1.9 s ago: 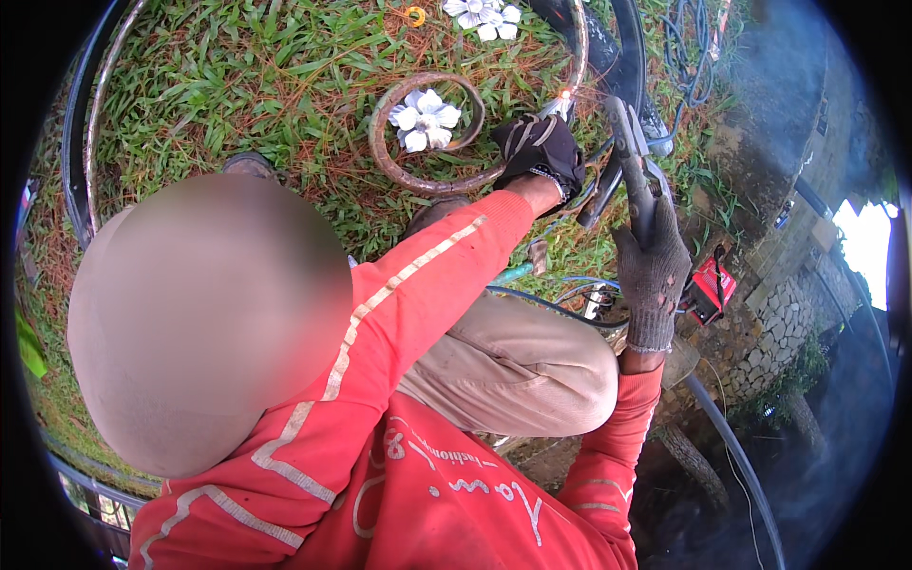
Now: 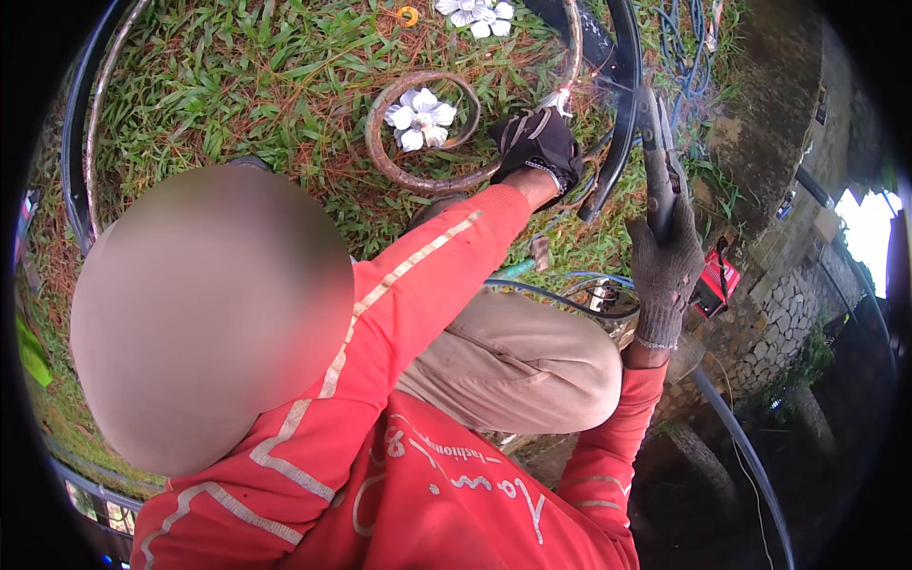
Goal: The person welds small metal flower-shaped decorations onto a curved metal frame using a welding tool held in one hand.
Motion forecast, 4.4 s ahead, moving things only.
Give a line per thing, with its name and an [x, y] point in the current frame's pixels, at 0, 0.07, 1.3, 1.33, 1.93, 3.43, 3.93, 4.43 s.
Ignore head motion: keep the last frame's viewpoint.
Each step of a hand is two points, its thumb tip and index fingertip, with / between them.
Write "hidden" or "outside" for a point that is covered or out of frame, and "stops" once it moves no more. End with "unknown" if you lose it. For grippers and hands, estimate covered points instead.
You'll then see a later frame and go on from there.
welding electrode holder: [657, 162] [658, 165] [558, 252] [557, 253] [537, 243] [527, 235] stops
left hand: [563, 145]/[554, 138] [562, 143]/[553, 136] [541, 121]/[518, 110] [541, 121]/[518, 109] [538, 116]/[521, 103] [542, 124]/[511, 93] [514, 71]/[499, 61] [538, 85]/[518, 71]
right hand: [637, 217]/[673, 193] [637, 219]/[673, 196] [538, 292]/[555, 286] [536, 292]/[553, 286] [525, 287]/[538, 280] [517, 280]/[534, 271] stops

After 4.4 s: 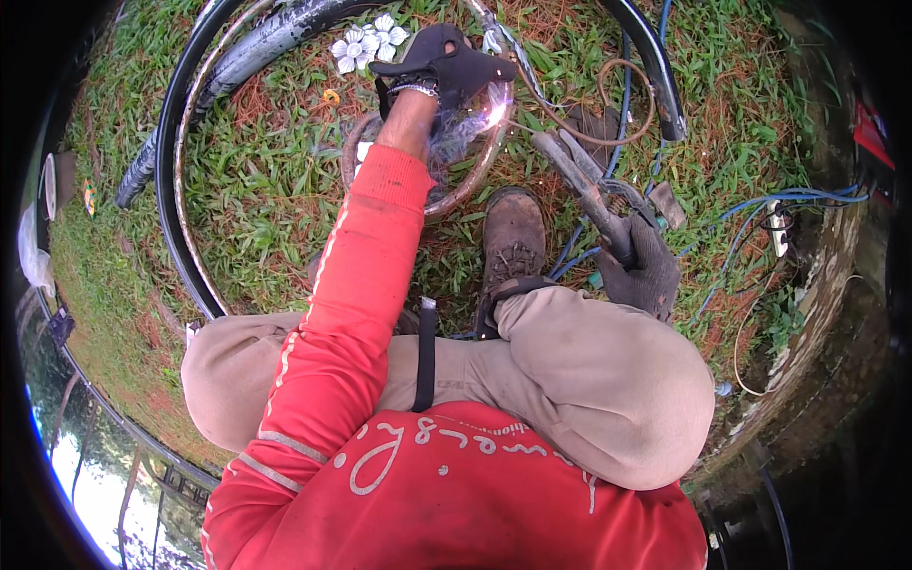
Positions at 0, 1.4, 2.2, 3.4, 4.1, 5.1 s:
welding electrode holder: [591, 195] [616, 195] [595, 194] [607, 191] [599, 191] [644, 186]
left hand: [486, 45]/[469, 48] [509, 74]/[471, 74] [515, 73]/[476, 74] [502, 58]/[482, 66] [512, 72]/[472, 70] [503, 75]/[475, 75]
right hand: [606, 254]/[622, 236] [614, 254]/[631, 247] [604, 257]/[620, 234] [615, 251]/[631, 235] [607, 250]/[623, 234] [623, 246]/[641, 231]

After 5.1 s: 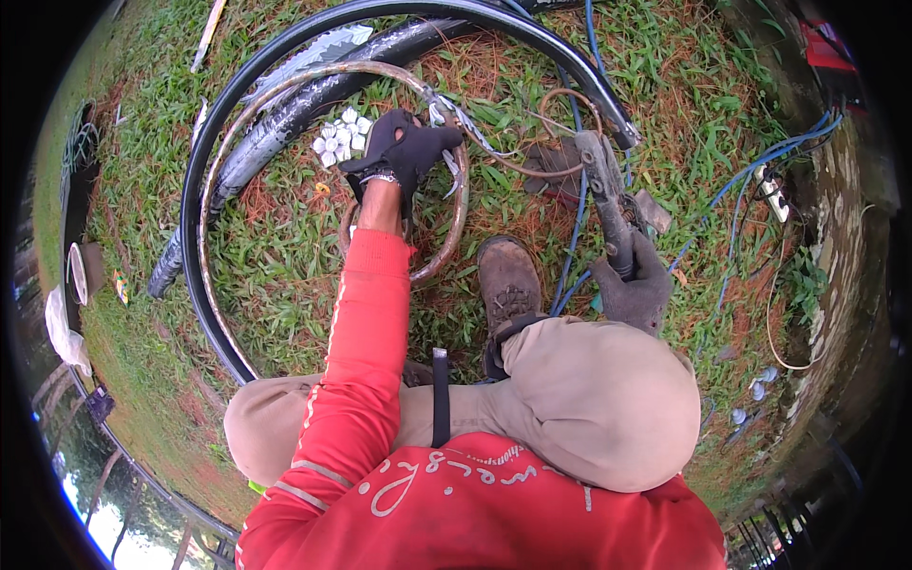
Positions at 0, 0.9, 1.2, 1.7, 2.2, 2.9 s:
welding electrode holder: [607, 199] [623, 194] [631, 193] [638, 195] [630, 192] [632, 185]
left hand: [453, 138]/[429, 145] [447, 137]/[422, 140] [449, 135]/[425, 138] [313, 23]/[299, 34] [187, 85]/[189, 98] [307, 28]/[303, 1]
right hand: [601, 264]/[615, 243] [605, 258]/[621, 234] [608, 257]/[622, 234] [609, 252]/[616, 244] [606, 246]/[618, 239] [601, 234]/[619, 218]

